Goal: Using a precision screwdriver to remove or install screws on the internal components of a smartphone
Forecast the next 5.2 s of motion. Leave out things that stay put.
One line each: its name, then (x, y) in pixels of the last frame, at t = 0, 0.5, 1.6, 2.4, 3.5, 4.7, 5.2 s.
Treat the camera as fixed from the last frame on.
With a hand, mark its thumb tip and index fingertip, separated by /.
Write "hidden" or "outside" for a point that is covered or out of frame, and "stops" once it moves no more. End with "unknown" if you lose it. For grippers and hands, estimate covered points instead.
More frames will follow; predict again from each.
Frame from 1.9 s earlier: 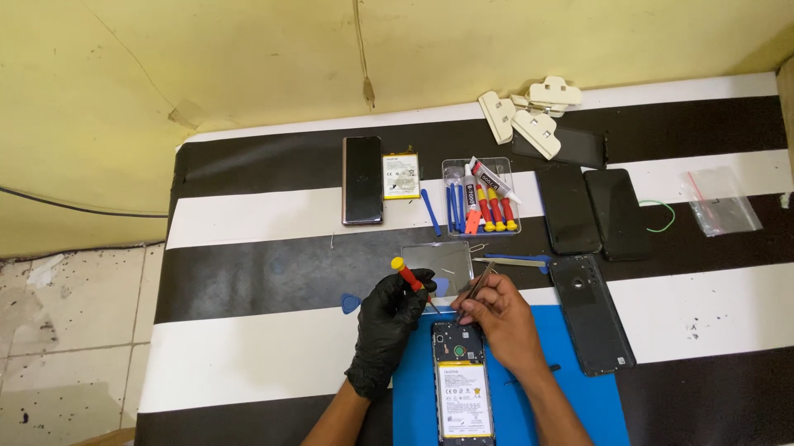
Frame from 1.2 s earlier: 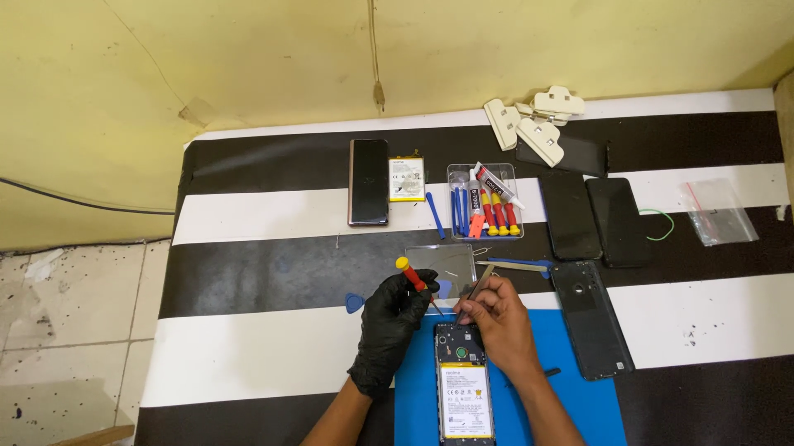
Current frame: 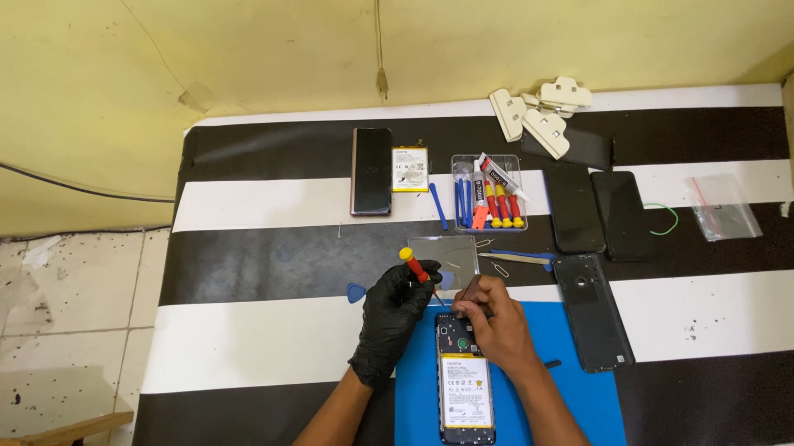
metal tweezers: (470, 290) (473, 291) (474, 289) (472, 292) (479, 304) (474, 290) (474, 288)

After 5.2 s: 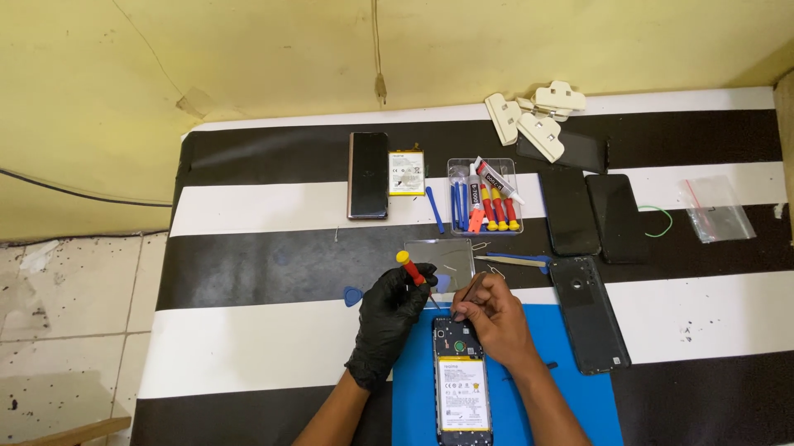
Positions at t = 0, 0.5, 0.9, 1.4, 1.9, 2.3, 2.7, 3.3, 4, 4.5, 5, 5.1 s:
red and yellow precision screwdriver: (417, 275) (417, 276) (417, 275) (417, 275) (436, 288) (448, 299) (473, 302) (478, 304) (469, 304) stops
metal tweezers: (470, 291) (471, 289) (470, 290) (469, 288) (510, 289) (491, 275) stops
left hand: (425, 287)/(427, 265) (435, 282)/(425, 270) (432, 283)/(427, 269) (429, 283)/(426, 270) (447, 301)/(444, 286) (454, 311)/(452, 292) (445, 306)/(453, 289) (439, 312)/(447, 301) (438, 315)/(447, 304) (438, 318)/(447, 301) (444, 320)/(453, 295) (443, 321)/(453, 295)
right hand: (460, 304)/(465, 292) (460, 302)/(466, 292) (460, 302)/(467, 295) (459, 301)/(464, 290) (502, 298)/(511, 279) (495, 298)/(496, 288) (473, 308)/(485, 281) (475, 323)/(487, 289) (460, 321)/(482, 292) (460, 323)/(472, 300) (462, 317)/(476, 291) (469, 316)/(476, 289)

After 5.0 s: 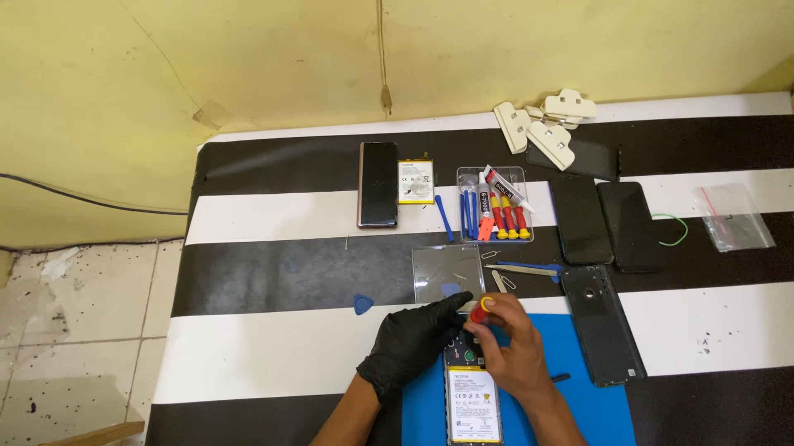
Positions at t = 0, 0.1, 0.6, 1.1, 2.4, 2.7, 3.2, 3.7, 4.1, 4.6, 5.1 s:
red and yellow precision screwdriver: (478, 315) (479, 314) (469, 315) (463, 317) (450, 317) (447, 317) (437, 313) (434, 309) (433, 311) (432, 305) (432, 303)
metal tweezers: (501, 285) (501, 285) (501, 285) (501, 285) (499, 304) (494, 297) (492, 303) (492, 305) (488, 314) (485, 322) (493, 313)
left hand: (454, 330)/(463, 305) (453, 331)/(463, 305) (456, 335)/(464, 303) (459, 321)/(468, 299) (463, 328)/(461, 312) (459, 328)/(458, 313) (454, 324)/(454, 311) (452, 321)/(451, 308) (452, 318)/(450, 309) stops
right hand: (472, 328)/(486, 302) (479, 327)/(486, 300) (464, 337)/(479, 303) (471, 335)/(471, 304) (478, 326)/(495, 322) (476, 318)/(487, 285) (472, 319)/(482, 307) (471, 321)/(482, 309) (471, 325)/(478, 312) (470, 333)/(476, 319) (470, 326)/(479, 313)

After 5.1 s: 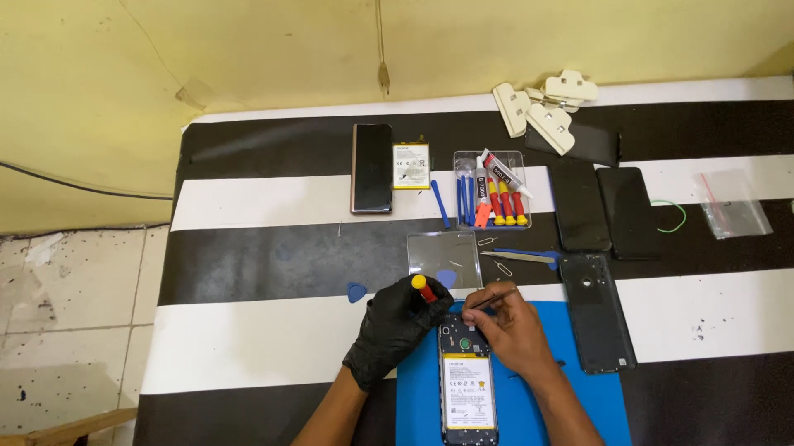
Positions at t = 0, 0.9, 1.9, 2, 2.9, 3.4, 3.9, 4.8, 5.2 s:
right hand: (465, 315)/(474, 301) (467, 322)/(475, 311) (465, 323)/(471, 317) (466, 322)/(469, 320) (469, 318)/(472, 310) (468, 320)/(471, 318) (467, 319)/(469, 314) (467, 318)/(467, 317) (466, 316)/(464, 320)

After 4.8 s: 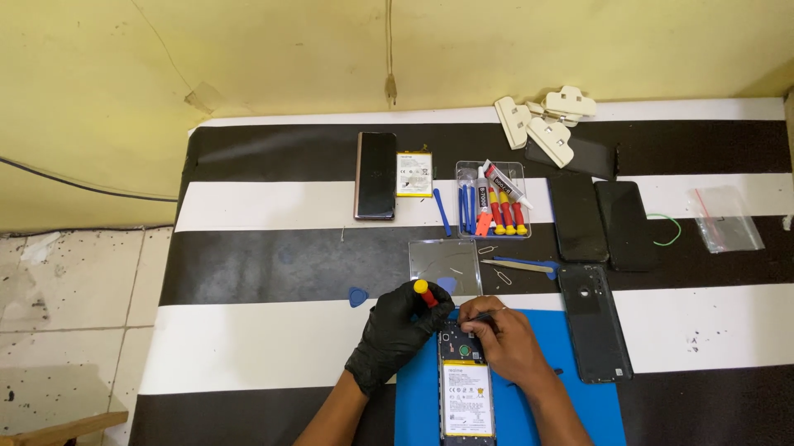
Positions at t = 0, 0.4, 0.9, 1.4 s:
metal tweezers: (481, 317) (481, 315) (520, 304) (505, 289)
left hand: (445, 308)/(445, 293) (445, 309)/(445, 295) (446, 305)/(443, 290) (434, 294)/(434, 254)
right hand: (467, 324)/(468, 323) (467, 322)/(464, 326) (500, 315)/(502, 298) (506, 315)/(512, 291)

